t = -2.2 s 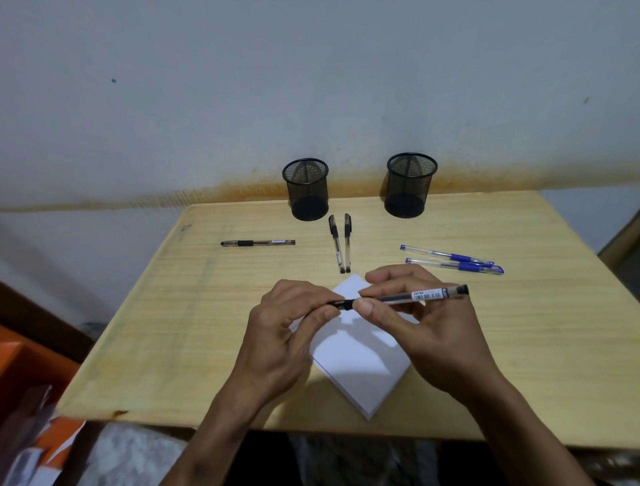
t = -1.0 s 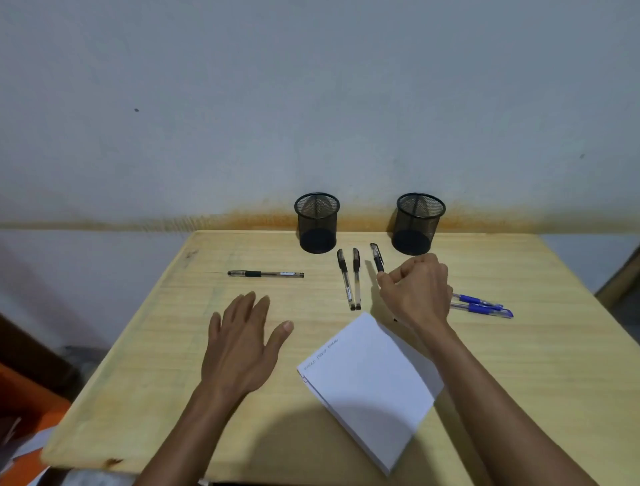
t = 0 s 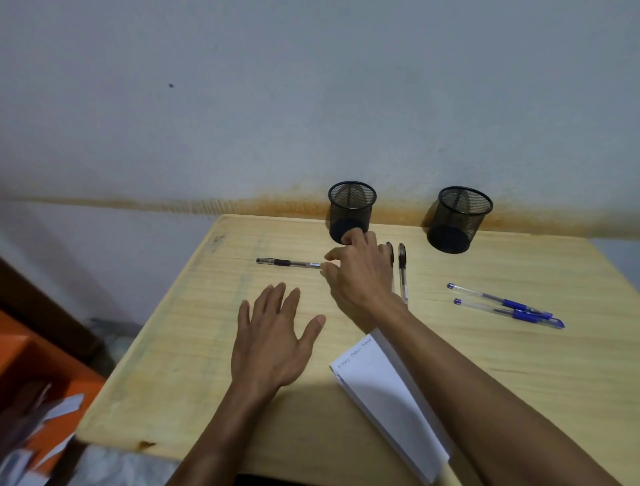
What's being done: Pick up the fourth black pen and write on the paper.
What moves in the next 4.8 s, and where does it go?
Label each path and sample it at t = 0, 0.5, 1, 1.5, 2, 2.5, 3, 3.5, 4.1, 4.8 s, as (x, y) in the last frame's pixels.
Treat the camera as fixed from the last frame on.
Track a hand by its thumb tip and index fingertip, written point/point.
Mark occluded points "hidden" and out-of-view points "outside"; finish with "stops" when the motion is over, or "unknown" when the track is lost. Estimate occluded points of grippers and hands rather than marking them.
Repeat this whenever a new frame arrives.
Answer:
black gel pen: (295, 264) (306, 255) (415, 317) (464, 320) (543, 297) (477, 325) (455, 314) (424, 321) stops
clear pen cap with black clip: (266, 261) (277, 245) (375, 310) (408, 332) (290, 309) (274, 303) stops
left hand: (317, 313)/(295, 285) (317, 313)/(294, 286) (357, 337)/(351, 285) (414, 335)/(413, 321) (293, 317)/(292, 308) (287, 302)/(277, 301) (367, 355)/(362, 329) (363, 361)/(360, 342) stops
right hand: (325, 258)/(328, 253) (337, 260)/(339, 263) (458, 323)/(458, 329) (439, 320)/(437, 317) (500, 295)/(495, 299) (442, 326)/(439, 327) (404, 332)/(412, 323) (384, 337)/(393, 336) stops

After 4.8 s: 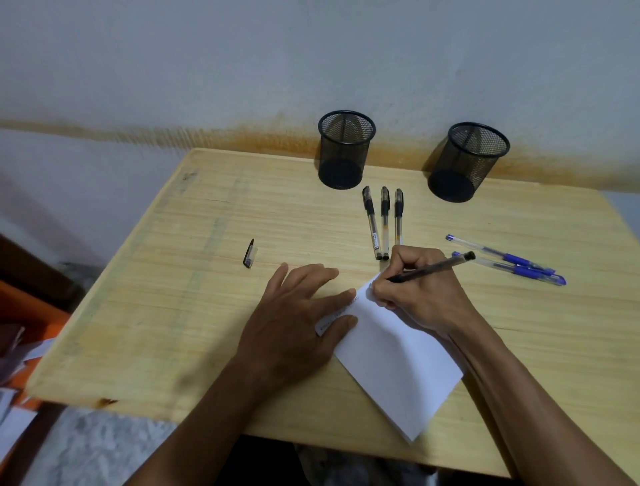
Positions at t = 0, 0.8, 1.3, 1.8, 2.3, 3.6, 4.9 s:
black gel pen: (424, 272) (424, 271) (446, 266) (446, 269) (469, 259) (516, 281) outside
clear pen cap with black clip: (249, 253) (249, 253) (249, 253) (257, 256) (339, 252) (422, 270) hidden
left hand: (349, 317)/(349, 296) (349, 317)/(349, 296) (349, 311)/(347, 291) (265, 259)/(253, 267) (331, 258)/(343, 253) (433, 274)/(426, 270) outside
right hand: (376, 291)/(389, 289) (382, 283)/(398, 287) (396, 272)/(406, 276) (392, 273)/(406, 276) (415, 258)/(424, 247) (548, 285)/(566, 256) outside

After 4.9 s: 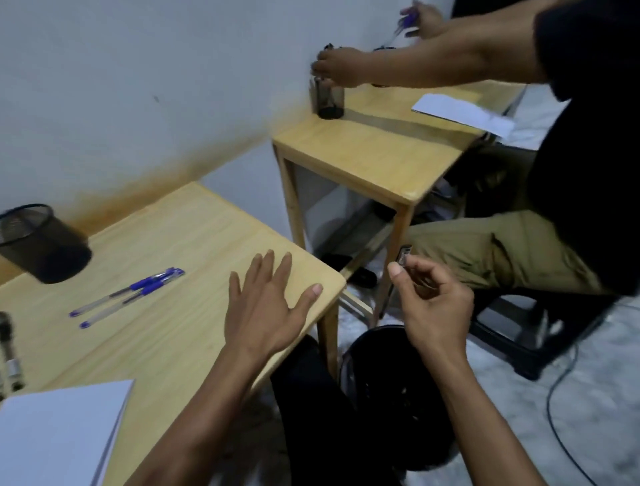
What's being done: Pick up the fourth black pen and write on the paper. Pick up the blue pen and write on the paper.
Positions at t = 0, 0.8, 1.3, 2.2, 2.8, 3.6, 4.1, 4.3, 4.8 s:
blue gel pen: (133, 299) (133, 299) (133, 299) (133, 299) (130, 305) outside (25, 281) (8, 356) (44, 379)
blue pen cap: (173, 276) (173, 276) (173, 276) hidden hidden outside outside outside outside
left hand: (315, 283)/(286, 251) (316, 286)/(287, 255) (308, 282)/(284, 258) outside outside outside outside outside outside
right hand: (394, 263)/(404, 260) (422, 299)/(443, 286) (375, 266)/(392, 243) (114, 301)/(103, 291) (125, 310)/(131, 311) outside (18, 272)/(20, 279) outside/(1, 360) (7, 403)/(13, 393)

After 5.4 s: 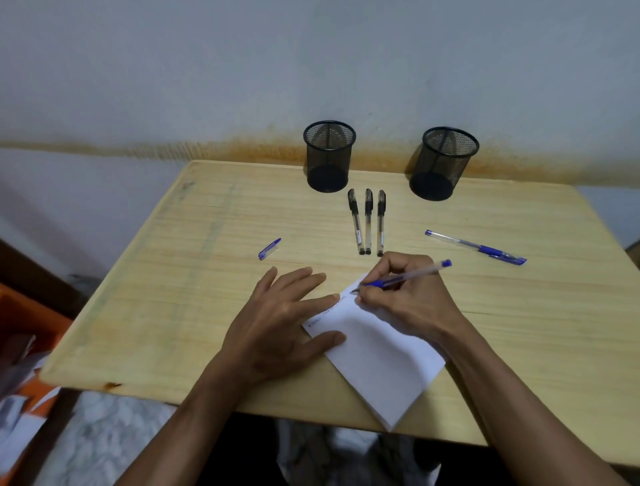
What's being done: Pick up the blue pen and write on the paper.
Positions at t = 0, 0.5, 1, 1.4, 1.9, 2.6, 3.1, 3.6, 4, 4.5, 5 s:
blue gel pen: (401, 278) (400, 268) (391, 272) (391, 268) (391, 269) (394, 267) (397, 264) (467, 262) (562, 278) hidden hidden
blue pen cap: (269, 248) (269, 248) (269, 248) (269, 248) (269, 248) (269, 248) (269, 248) (269, 248) (276, 240) (375, 252) (381, 262)
left hand: (340, 333)/(334, 298) (341, 332)/(335, 297) (340, 331)/(335, 295) (340, 330)/(335, 294) (339, 329)/(334, 294) (340, 331)/(334, 295) (340, 331)/(336, 295) (299, 274)/(291, 257) (270, 248)/(268, 253) (369, 262)/(369, 256) (375, 265)/(379, 258)
right hand: (363, 292)/(369, 288) (358, 290)/(365, 285) (355, 290)/(369, 291) (358, 288)/(372, 291) (361, 287)/(373, 289) (364, 287)/(377, 287) (365, 283)/(380, 284) (388, 259)/(398, 256) (429, 274)/(438, 264) (457, 247)/(445, 240) (428, 258)/(423, 251)

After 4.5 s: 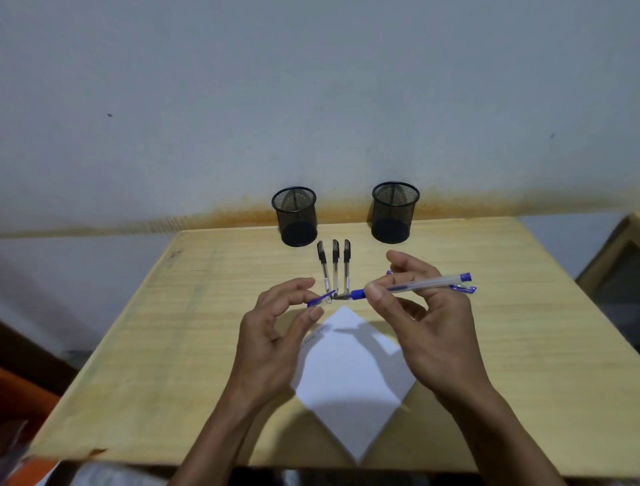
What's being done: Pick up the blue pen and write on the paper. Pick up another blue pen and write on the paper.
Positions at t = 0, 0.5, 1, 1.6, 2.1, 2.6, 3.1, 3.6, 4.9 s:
blue gel pen: (403, 288) (381, 294) (372, 308) (348, 318) (374, 271) (379, 277) stops
blue pen cap: (321, 299) (323, 306) (317, 315) (311, 303) (371, 254) (378, 258) stops
blue gel pen: (433, 281) (433, 281) (433, 281) (433, 281) (433, 281) (433, 281) (410, 267) (366, 279) (411, 295)
blue pen cap: (465, 289) (465, 289) (465, 289) (465, 289) (465, 289) (447, 296) (423, 306) (329, 309) (239, 317)
left hand: (321, 308)/(320, 302) (321, 309)/(326, 303) (321, 316)/(323, 317) (314, 308)/(314, 302) (277, 306)/(261, 292) (277, 308)/(261, 294) (285, 304)/(270, 305) (332, 314)/(332, 304) (252, 321)/(244, 307)
right hand: (374, 288)/(369, 283) (352, 299)/(352, 294) (343, 315)/(346, 310) (349, 324)/(351, 317) (380, 270)/(385, 279) (419, 266)/(421, 265) (410, 261)/(410, 266) (356, 282)/(351, 279) (384, 298)/(382, 301)

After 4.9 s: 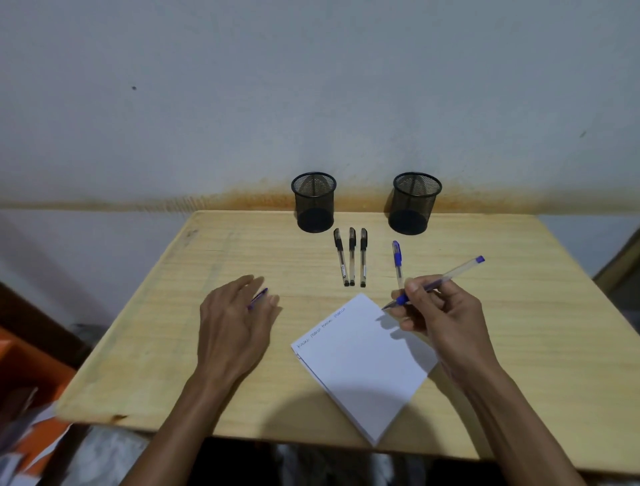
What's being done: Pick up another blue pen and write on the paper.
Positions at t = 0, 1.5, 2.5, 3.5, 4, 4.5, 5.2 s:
blue gel pen: (433, 285) (385, 295) (387, 292) (424, 282) (453, 301) (455, 283) (434, 296)
blue pen cap: (258, 298) (256, 298) (256, 298) (256, 298) (258, 298) (340, 290) (362, 295)
left hand: (271, 301)/(262, 288) (331, 337)/(333, 315) (332, 337)/(333, 316) (331, 334)/(333, 305) (252, 309)/(252, 317) (330, 299)/(335, 293) (361, 296)/(364, 288)
right hand: (406, 286)/(404, 289) (358, 309)/(366, 310) (359, 304)/(369, 306) (383, 284)/(391, 282) (405, 303)/(411, 292) (414, 286)/(407, 275) (393, 298)/(395, 296)

